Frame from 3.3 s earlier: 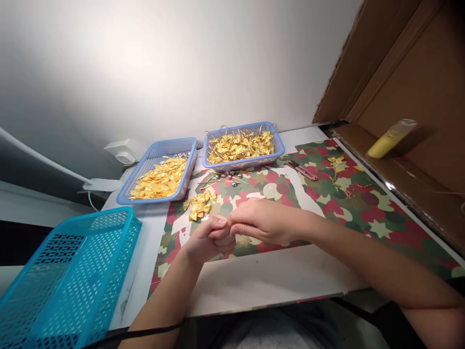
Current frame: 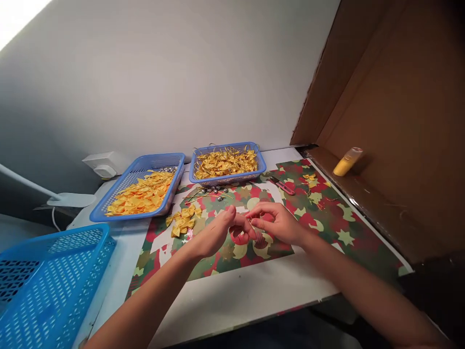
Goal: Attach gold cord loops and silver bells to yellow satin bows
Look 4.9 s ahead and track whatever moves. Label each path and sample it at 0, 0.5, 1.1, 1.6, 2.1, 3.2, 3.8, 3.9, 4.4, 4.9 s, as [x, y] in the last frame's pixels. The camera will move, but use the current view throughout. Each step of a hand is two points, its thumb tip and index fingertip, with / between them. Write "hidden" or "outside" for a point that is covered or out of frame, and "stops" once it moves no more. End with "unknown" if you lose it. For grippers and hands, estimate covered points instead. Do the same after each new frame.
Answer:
thin yellow thread: hidden [243, 220] [241, 234] [235, 232] [230, 230] [224, 226] [225, 227] [225, 227] [226, 224] [223, 220]
left hand: [236, 205]/[253, 244] [229, 217]/[221, 244] [232, 233]/[223, 253] [249, 244]/[255, 246] [221, 217]/[222, 233] [219, 216]/[223, 231] [219, 216]/[223, 230] [220, 216]/[223, 229] [223, 218]/[229, 229] [217, 215]/[224, 222]
right hand: [251, 222]/[246, 220] [255, 216]/[254, 221] [246, 235]/[254, 245] [245, 244]/[254, 255] [238, 225]/[244, 229] [247, 229]/[244, 232] [248, 225]/[247, 232] [249, 226]/[247, 233] [241, 222]/[242, 229] [233, 228]/[235, 232]

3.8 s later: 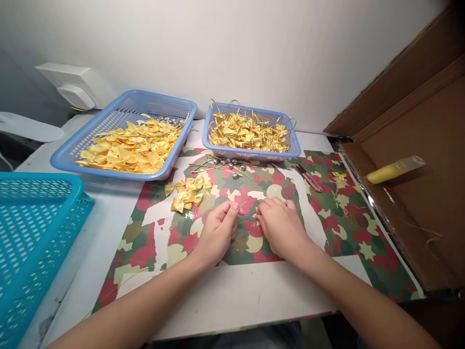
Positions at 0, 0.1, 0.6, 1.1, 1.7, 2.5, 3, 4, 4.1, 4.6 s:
thin yellow thread: [246, 215] [246, 215] [246, 212] [243, 206] [240, 207] [250, 212] [252, 219] [250, 217] [249, 215] [249, 219]
left hand: [242, 201]/[240, 217] [243, 201]/[240, 216] [246, 205]/[246, 216] [239, 199]/[241, 208] [237, 201]/[240, 210] [249, 210]/[248, 220] [250, 218]/[246, 234] [246, 220]/[243, 233] [246, 217]/[244, 229] [248, 218]/[246, 229]
right hand: [263, 215]/[261, 222] [265, 216]/[261, 223] [261, 211]/[261, 220] [250, 215]/[251, 221] [247, 222]/[250, 220] [256, 208]/[254, 212] [256, 214]/[253, 219] [255, 218]/[252, 217] [256, 217]/[253, 216] [253, 220]/[251, 222]

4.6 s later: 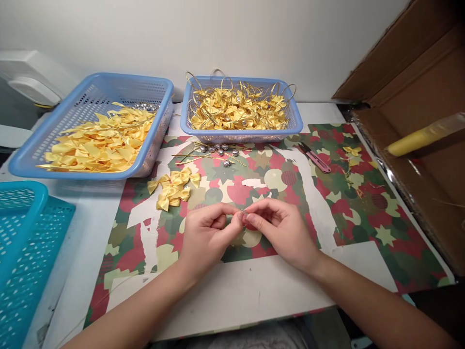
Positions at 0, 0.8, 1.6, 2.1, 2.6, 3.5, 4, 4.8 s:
left hand: [239, 213]/[240, 225] [240, 214]/[239, 228] [240, 215]/[236, 230] [245, 216]/[242, 232] [243, 215]/[243, 235] [236, 208]/[232, 225] [248, 211]/[248, 223] [251, 216]/[236, 250]
right hand: [245, 214]/[244, 216] [246, 217]/[247, 225] [242, 223]/[246, 227] [248, 216]/[250, 219] [248, 215]/[248, 218] [249, 215]/[249, 219] [254, 211]/[253, 214] [253, 220]/[249, 233]

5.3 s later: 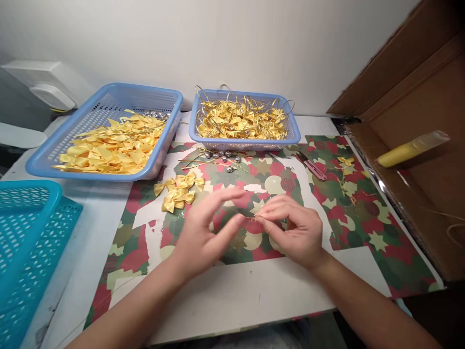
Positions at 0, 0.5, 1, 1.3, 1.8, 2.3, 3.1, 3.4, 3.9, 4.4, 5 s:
left hand: [242, 215]/[246, 194] [252, 219]/[251, 236] [244, 213]/[243, 230] [244, 214]/[242, 231] stops
right hand: [262, 218]/[262, 227] [257, 220]/[261, 225] [253, 218]/[254, 226] [252, 220]/[252, 227] [249, 220]/[254, 229] stops

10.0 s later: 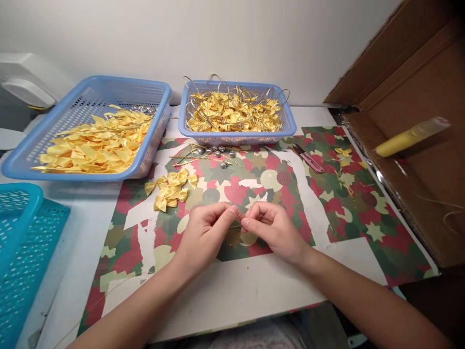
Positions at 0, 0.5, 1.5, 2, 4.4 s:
thin yellow thread: [240, 217] [243, 223] [224, 248] [232, 274] hidden
left hand: [238, 208]/[239, 231] [246, 217]/[242, 229] [150, 173]/[160, 183] [61, 196]/[75, 205] [235, 193]/[238, 177]
right hand: [240, 221]/[251, 228] [237, 230]/[251, 233] [260, 221]/[272, 224] [335, 201]/[341, 204] unknown

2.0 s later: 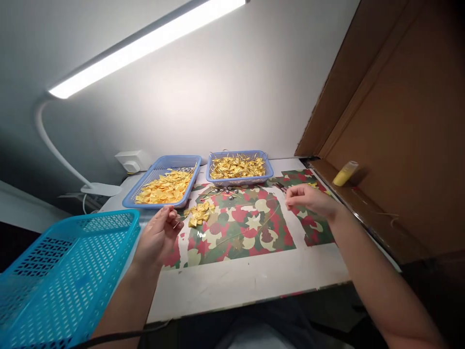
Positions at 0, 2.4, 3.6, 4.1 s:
thin yellow thread: [236, 242] hidden [340, 31] [318, 45]
left hand: [173, 203]/[171, 210] [239, 210]/[240, 201] [286, 214]/[280, 209] [282, 205]/[278, 199]

